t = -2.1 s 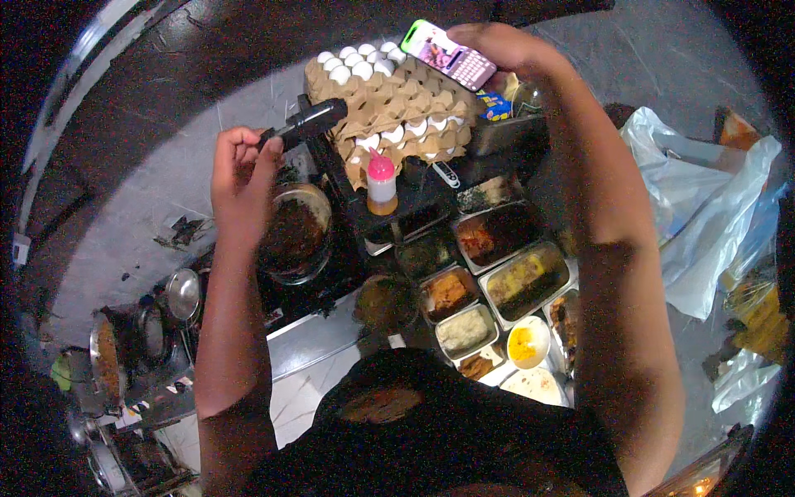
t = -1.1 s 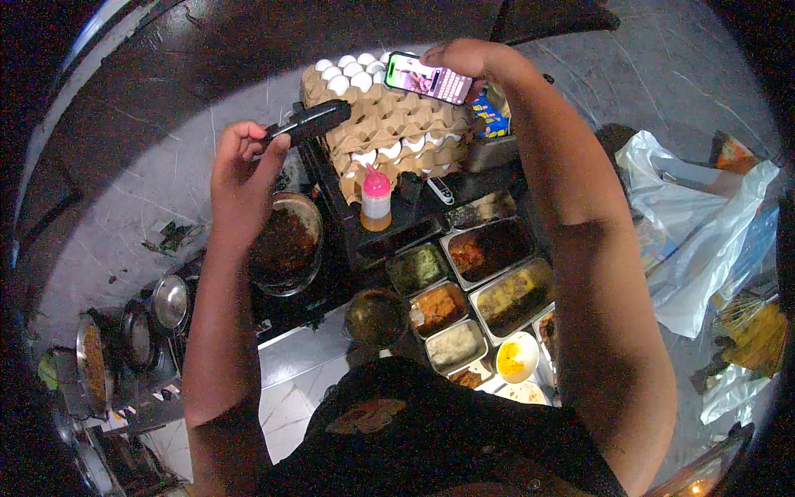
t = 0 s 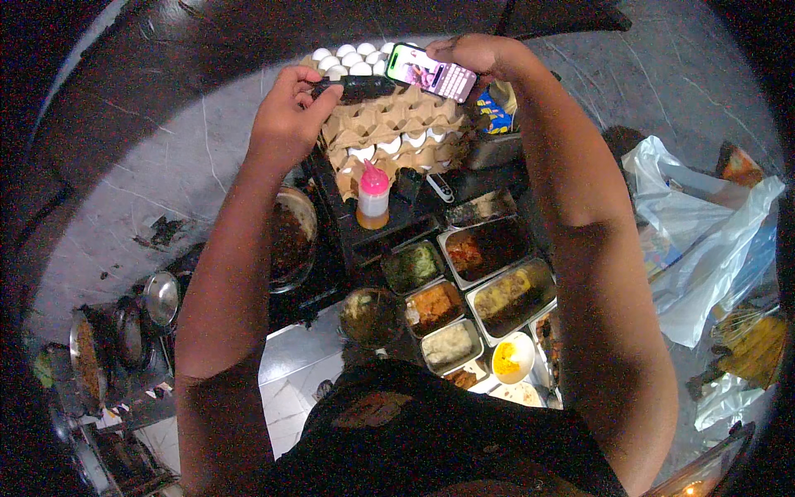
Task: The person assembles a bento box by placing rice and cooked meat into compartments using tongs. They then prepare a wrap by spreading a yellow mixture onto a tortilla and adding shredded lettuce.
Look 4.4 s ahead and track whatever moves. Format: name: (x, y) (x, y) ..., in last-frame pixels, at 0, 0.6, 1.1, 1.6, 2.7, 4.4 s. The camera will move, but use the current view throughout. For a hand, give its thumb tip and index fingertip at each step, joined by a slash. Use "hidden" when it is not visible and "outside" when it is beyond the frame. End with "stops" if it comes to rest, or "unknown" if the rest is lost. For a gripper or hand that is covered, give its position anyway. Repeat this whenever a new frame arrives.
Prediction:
smartphone with lit screen: (430, 72) (438, 76) (439, 75) (435, 75) (426, 88) (426, 88)
left hand: (338, 92)/(322, 82) (337, 101)/(318, 91) (339, 102)/(324, 93) (326, 102)/(311, 93) (338, 391)/(342, 368) unknown
right hand: (429, 56)/(423, 56) (429, 65)/(422, 53) (441, 60)/(431, 61) (440, 53)/(438, 56) (481, 189)/(476, 164) unknown

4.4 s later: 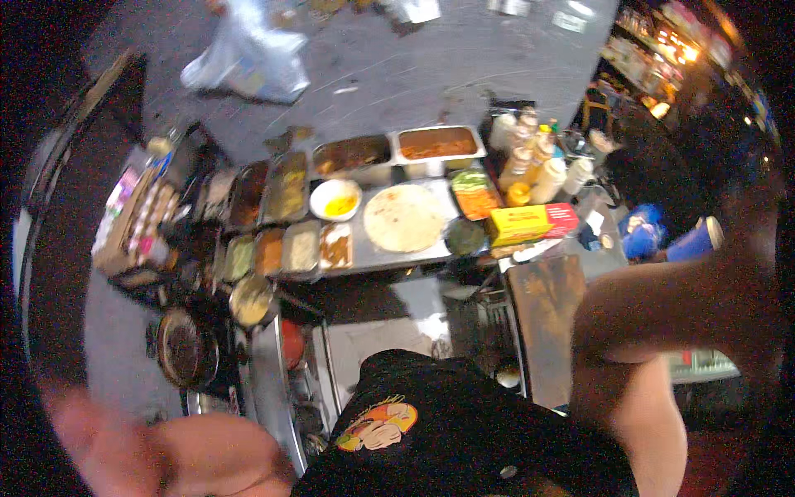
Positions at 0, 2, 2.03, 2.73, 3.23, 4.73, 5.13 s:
yellow and red wax paper box: (533, 222) (533, 222) (533, 222) (545, 211) (549, 219) (400, 144) (400, 144)
black bento tray with rice: hidden (621, 342) (621, 342) (621, 342) (618, 345) (286, 224) (279, 217)
metal tongs with black tips: hidden hidden hidden hidden hidden (369, 162) (353, 154)

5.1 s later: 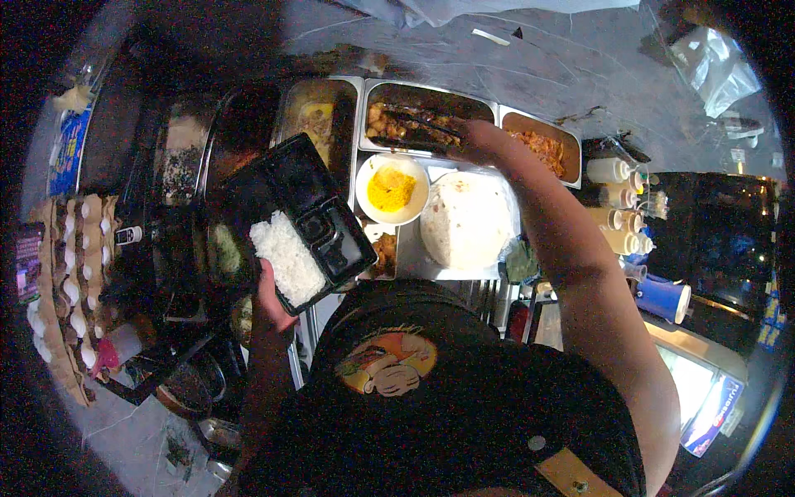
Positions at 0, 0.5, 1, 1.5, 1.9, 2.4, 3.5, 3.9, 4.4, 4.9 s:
black bento tray with rice: (298, 224) (319, 212) (385, 189) (376, 194) (334, 220) (317, 228) (369, 201) (378, 210) (382, 214) (381, 216)
metal tongs with black tips: (429, 125) (432, 133) (457, 142) (463, 172) (470, 140) (422, 132) (461, 176) (466, 175) (470, 165) (479, 172)
left hand: (260, 260)/(278, 242) (275, 244)/(293, 223) (348, 208)/(369, 195) (336, 214)/(362, 202) (293, 245)/(315, 227) (275, 261)/(292, 239) (327, 222)/(353, 208) (337, 225)/(361, 214) stops
right hand: (444, 159)/(442, 126) (465, 149)/(458, 133) (492, 172)/(491, 147) (513, 206)/(510, 181) (498, 171)/(499, 149) (446, 147)/(448, 132) (505, 203)/(496, 175) (532, 185)/(531, 180) (532, 177)/(519, 155) (542, 169)/(528, 156)

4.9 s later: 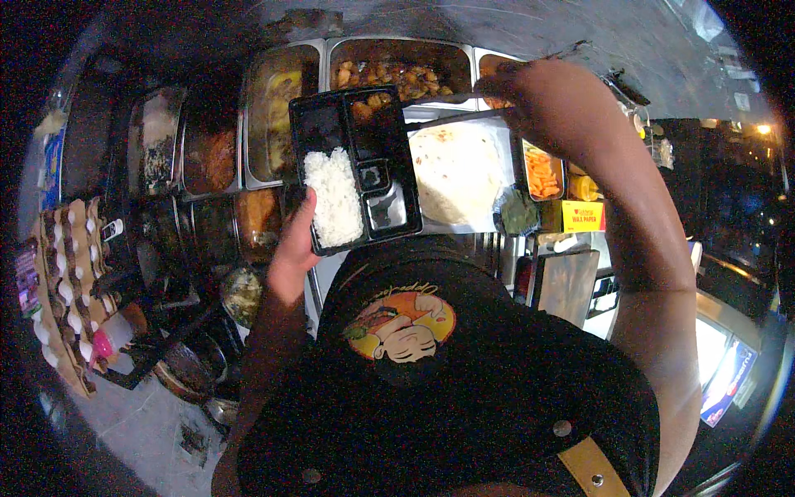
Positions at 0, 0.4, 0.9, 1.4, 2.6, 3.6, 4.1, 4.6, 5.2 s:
black bento tray with rice: (354, 169) (324, 183) (326, 181) (328, 179) (343, 174) (350, 169) (390, 167) (416, 143) (470, 125)
metal tongs with black tips: (447, 109) (443, 83) (410, 79) (440, 74) (440, 128) (542, 113) (527, 101) (555, 99) (551, 123)
left hand: (308, 188)/(338, 176) (283, 213)/(305, 192) unknown
right hand: (517, 98)/(500, 88) (486, 96)/(482, 79) (433, 91)/(433, 76) (456, 86)/(454, 71) (497, 147)/(480, 122) (567, 148)/(567, 128) (551, 117)/(550, 104) (581, 121)/(575, 105) (582, 152)/(576, 131)

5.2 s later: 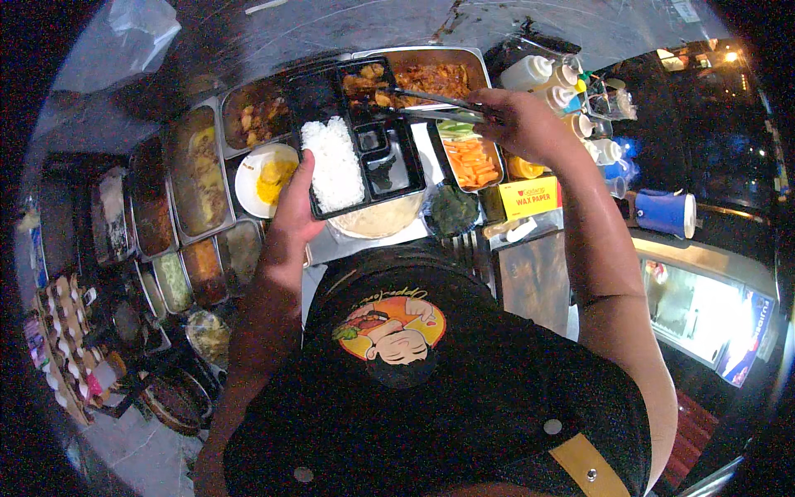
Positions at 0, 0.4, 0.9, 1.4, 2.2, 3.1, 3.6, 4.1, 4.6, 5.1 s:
black bento tray with rice: (353, 137) (349, 147) (301, 180) (304, 179) (352, 151) (358, 187) (255, 249) (230, 301) (209, 290) (183, 260)
metal tongs with black tips: (441, 106) (443, 94) (443, 86) (446, 84) (451, 117) (464, 157) (288, 191) (196, 164) (152, 153) (118, 184)
left hand: (308, 151)/(331, 145) (294, 167)/(317, 158) (255, 206)/(284, 195) (260, 207)/(284, 196) (305, 168)/(328, 159) (307, 206)/(335, 193) (229, 275)/(254, 255) (214, 337)/(219, 316) (196, 331)/(198, 312) (172, 293)/(189, 263)
right hand: (488, 128)/(477, 105) (501, 122)/(488, 98) (478, 104)/(478, 90) (474, 98)/(477, 88) (503, 142)/(492, 118) (526, 177)/(512, 146) (343, 207)/(330, 174) (171, 160)/(172, 143) (159, 148)/(167, 133) (142, 175)/(135, 160)

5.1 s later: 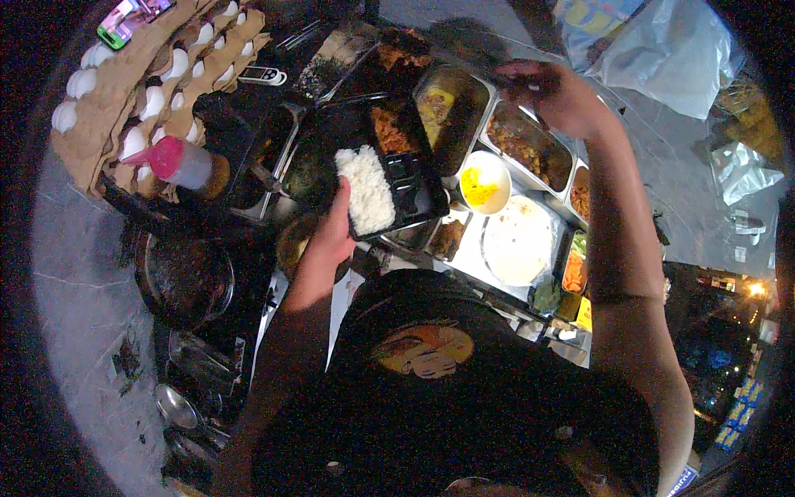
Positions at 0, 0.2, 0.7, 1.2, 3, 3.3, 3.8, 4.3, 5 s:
black bento tray with rice: (379, 164) (402, 155) (407, 160) (378, 183) (408, 146) (419, 146) (423, 151) (419, 166) (422, 190)
metal tongs with black tips: (457, 62) (419, 125) (438, 126) (415, 78) (481, 80) (453, 104) (448, 144) (453, 148) (483, 144)
left hand: (340, 176)/(368, 171) (354, 165)/(383, 163) (361, 169)/(388, 169) (336, 201)/(357, 193) (368, 160)/(399, 158) (376, 157)/(403, 158) (372, 164)/(405, 160) (368, 177)/(396, 174) (368, 192)/(399, 192)
right hand: (506, 96)/(493, 75) (465, 149)/(463, 122) (489, 156)/(479, 130) (428, 76)/(430, 67) (529, 116)/(523, 93) (507, 152)/(504, 129) (502, 182)/(502, 165) (510, 186)/(503, 164) (533, 172)/(525, 150)

